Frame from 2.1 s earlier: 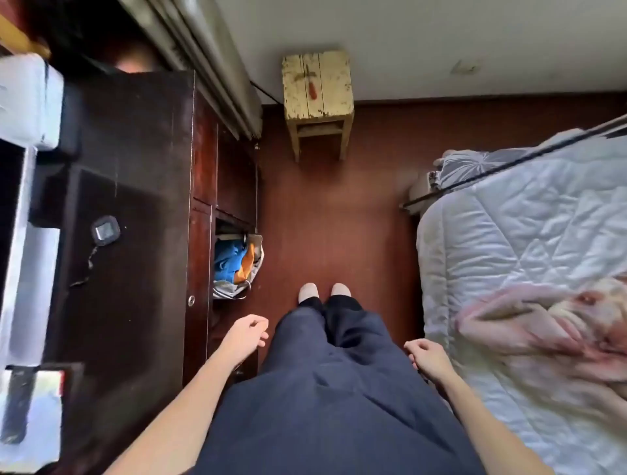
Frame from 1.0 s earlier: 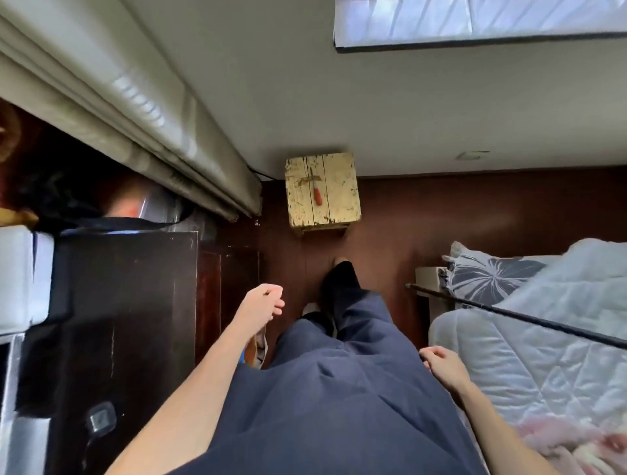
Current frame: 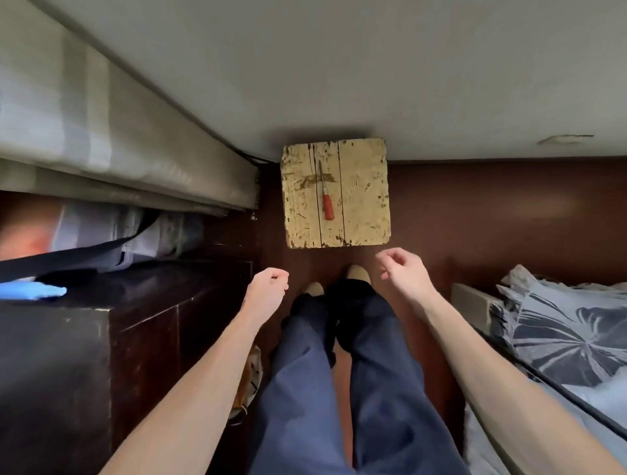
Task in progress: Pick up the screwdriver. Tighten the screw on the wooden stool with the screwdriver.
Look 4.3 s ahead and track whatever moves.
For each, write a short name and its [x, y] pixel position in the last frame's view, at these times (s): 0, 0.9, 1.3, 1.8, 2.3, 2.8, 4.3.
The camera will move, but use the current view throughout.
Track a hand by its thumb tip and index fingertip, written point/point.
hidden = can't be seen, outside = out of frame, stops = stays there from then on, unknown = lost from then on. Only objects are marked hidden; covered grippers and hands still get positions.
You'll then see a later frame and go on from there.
red-handled screwdriver: [326, 197] [324, 195] [338, 200] [388, 223] [405, 231] [402, 234] [397, 234]
left hand: [281, 277]/[290, 278] [303, 190]/[291, 177] [304, 191]/[289, 179] [307, 185]/[281, 167] [345, 160]/[332, 139] stops
right hand: [380, 257]/[376, 262] [323, 202]/[337, 214] [337, 208]/[347, 210] [388, 224]/[389, 218] [405, 233]/[420, 226] [400, 235]/[413, 228] [396, 234]/[407, 228]

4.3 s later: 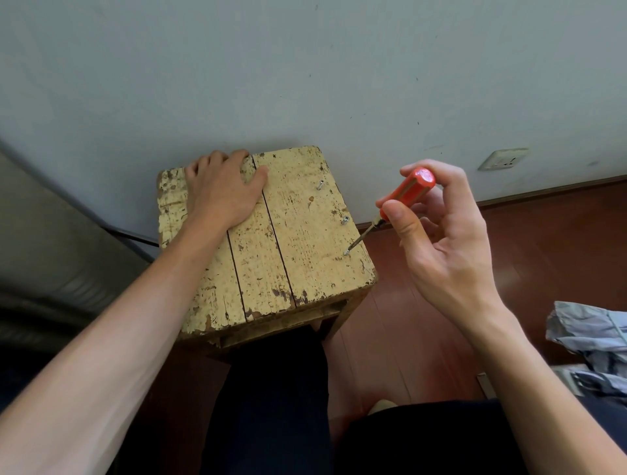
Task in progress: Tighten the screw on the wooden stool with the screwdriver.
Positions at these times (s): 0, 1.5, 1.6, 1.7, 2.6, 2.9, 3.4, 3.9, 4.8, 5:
right hand: [388, 202]/[409, 171] [417, 202]/[393, 167] [413, 202]/[397, 162] [406, 201]/[399, 161] [388, 210]/[388, 192] [397, 214]/[377, 206] [393, 204]/[388, 182] [401, 210]/[383, 190] [400, 205]/[395, 186] [410, 210]/[389, 162]

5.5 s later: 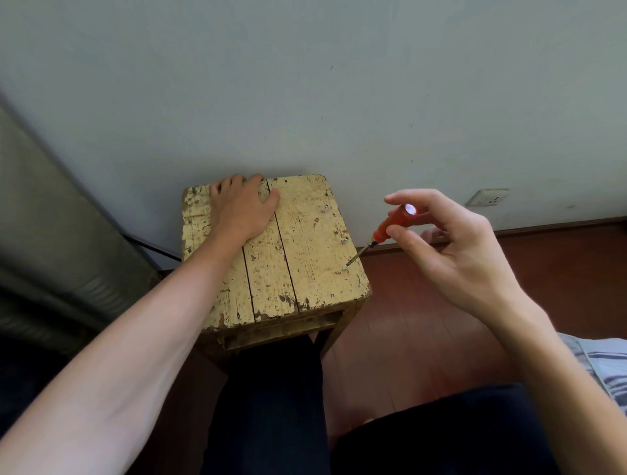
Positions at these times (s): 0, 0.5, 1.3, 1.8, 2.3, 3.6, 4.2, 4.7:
right hand: [396, 233]/[390, 208] [403, 234]/[384, 205] [399, 234]/[380, 204] [397, 238]/[380, 207] [390, 235]/[381, 205] [391, 239]/[374, 204] [395, 240]/[378, 213] [383, 237]/[375, 205]

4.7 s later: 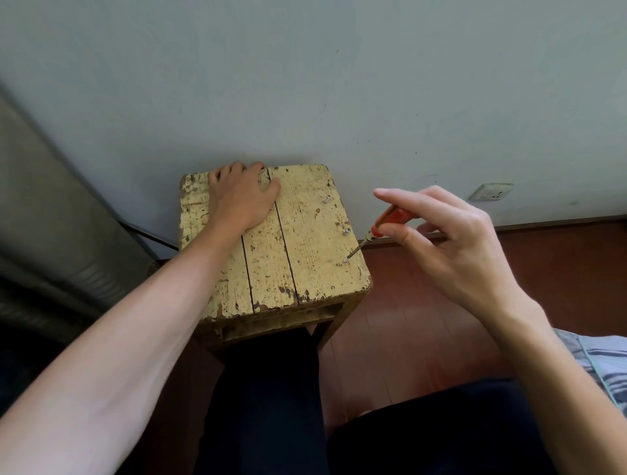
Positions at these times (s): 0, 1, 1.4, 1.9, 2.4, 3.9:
right hand: [387, 228]/[380, 195] [411, 238]/[399, 219] [395, 236]/[403, 222] [402, 225]/[386, 199] [389, 226]/[389, 195] [402, 228]/[392, 196]

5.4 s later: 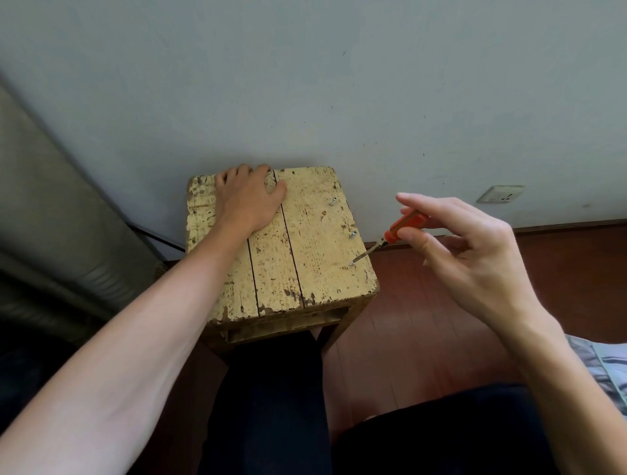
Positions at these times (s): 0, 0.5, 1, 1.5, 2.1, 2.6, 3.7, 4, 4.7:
right hand: [405, 234]/[402, 195] [393, 231]/[408, 210] [403, 236]/[400, 211] [404, 238]/[396, 207] [391, 230]/[399, 211] [409, 232]/[405, 204] [400, 240]/[405, 206] [404, 238]/[390, 202] [412, 234]/[393, 201]

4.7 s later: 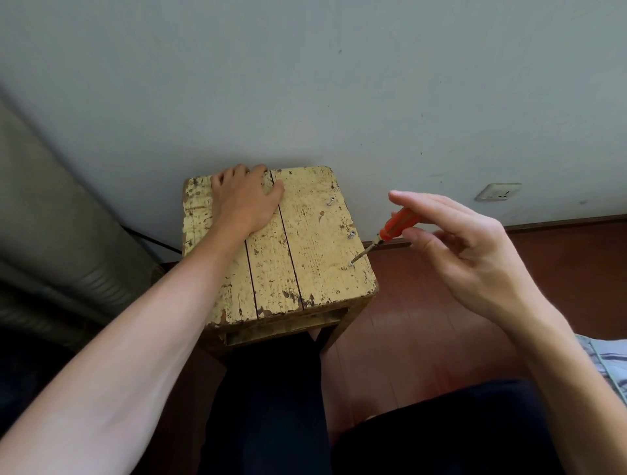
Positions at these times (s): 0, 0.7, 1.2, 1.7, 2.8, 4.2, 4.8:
right hand: [411, 235]/[392, 201] [410, 240]/[390, 201] [397, 235]/[396, 202] [402, 239]/[395, 212] [396, 237]/[394, 197] [389, 238]/[392, 212] [398, 239]/[381, 209]

